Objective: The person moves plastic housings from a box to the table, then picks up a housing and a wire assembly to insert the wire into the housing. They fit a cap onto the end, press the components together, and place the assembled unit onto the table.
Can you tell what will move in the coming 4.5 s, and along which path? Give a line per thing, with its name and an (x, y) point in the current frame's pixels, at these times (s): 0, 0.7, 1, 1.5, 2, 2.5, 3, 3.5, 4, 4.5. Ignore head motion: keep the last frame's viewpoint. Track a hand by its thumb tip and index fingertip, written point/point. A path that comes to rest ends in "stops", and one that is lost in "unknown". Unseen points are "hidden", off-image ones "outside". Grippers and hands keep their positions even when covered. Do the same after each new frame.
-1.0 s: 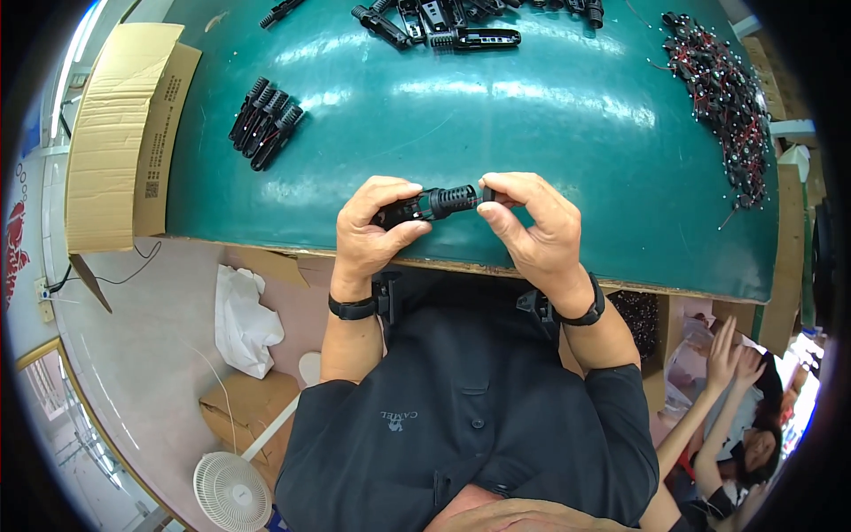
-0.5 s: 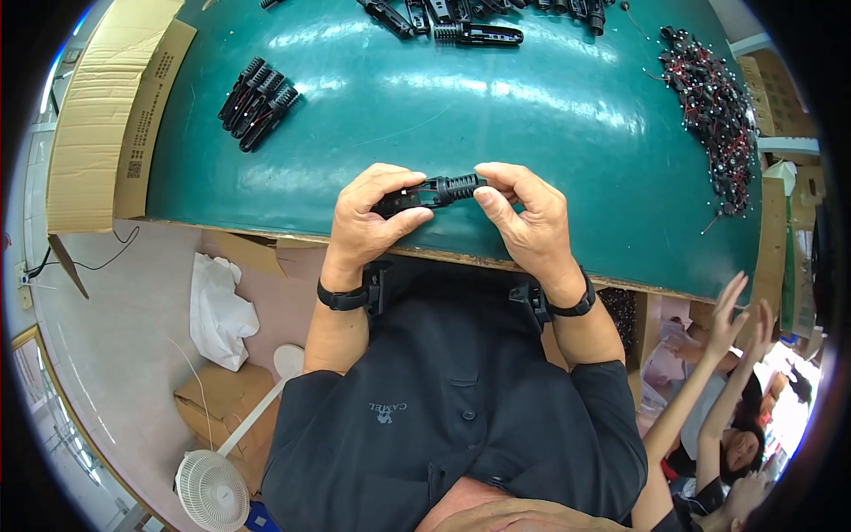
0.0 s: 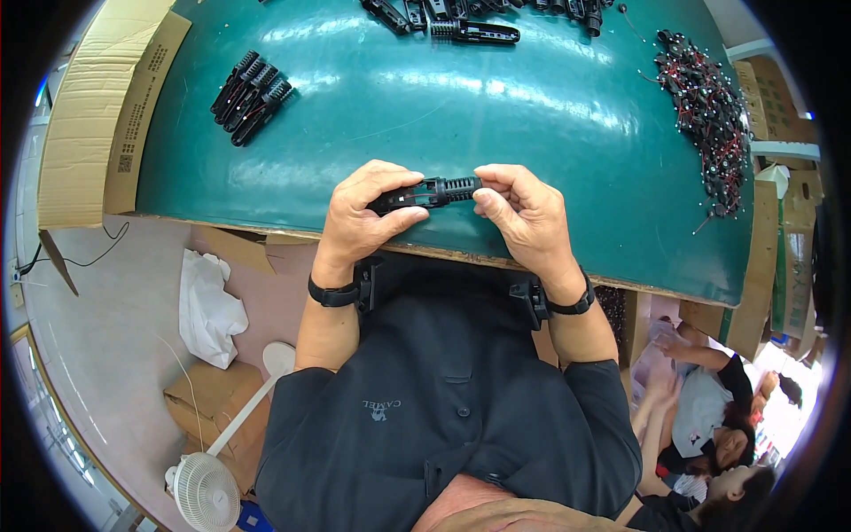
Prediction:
black plastic housing: (425, 194) (427, 194) (427, 193) (423, 189) (420, 186) (369, 159) (342, 153) (284, 112) (268, 102) (268, 102)
small black end cap: (479, 186) (481, 186) (479, 183) (472, 176) (469, 177) (423, 166) (377, 157) (307, 93) (285, 75) (285, 75)
black plastic housing: (475, 32) (475, 32) (475, 32) (475, 32) (475, 32) (475, 32) (475, 32) (475, 32) (469, 31) (437, 115)
left hand: (423, 214)/(417, 177) (424, 215)/(421, 179) (423, 214)/(419, 177) (423, 208)/(415, 173) (417, 207)/(409, 171) (355, 156)/(358, 148) (335, 170)/(339, 146) (282, 127)/(269, 108) (288, 114)/(265, 91) (427, 156)/(411, 118)
right hand: (477, 193)/(478, 171) (481, 192)/(479, 173) (476, 197)/(479, 168) (456, 215)/(479, 157) (452, 217)/(474, 159) (455, 225)/(466, 176) (453, 220)/(461, 177) (454, 226)/(453, 188) (479, 62)/(483, 32) (449, 142)/(456, 119)

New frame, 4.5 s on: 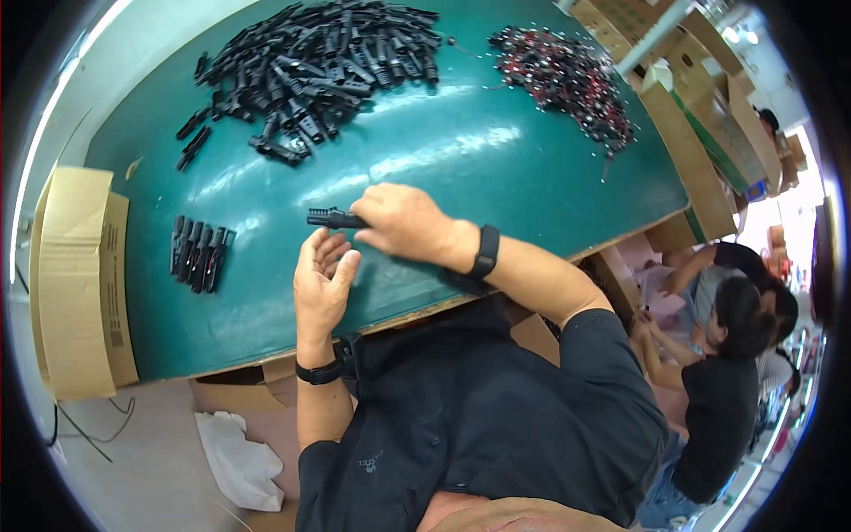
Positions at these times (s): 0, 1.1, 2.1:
black plastic housing: (346, 218) (307, 277) (327, 271)
red and black wire assembly: hidden (606, 147) (433, 172)
left hand: (352, 252)/(329, 228) (306, 279)/(298, 250) (340, 280)/(323, 255)
right hand: (365, 233)/(361, 214) (599, 154)/(608, 151) (421, 181)/(414, 167)

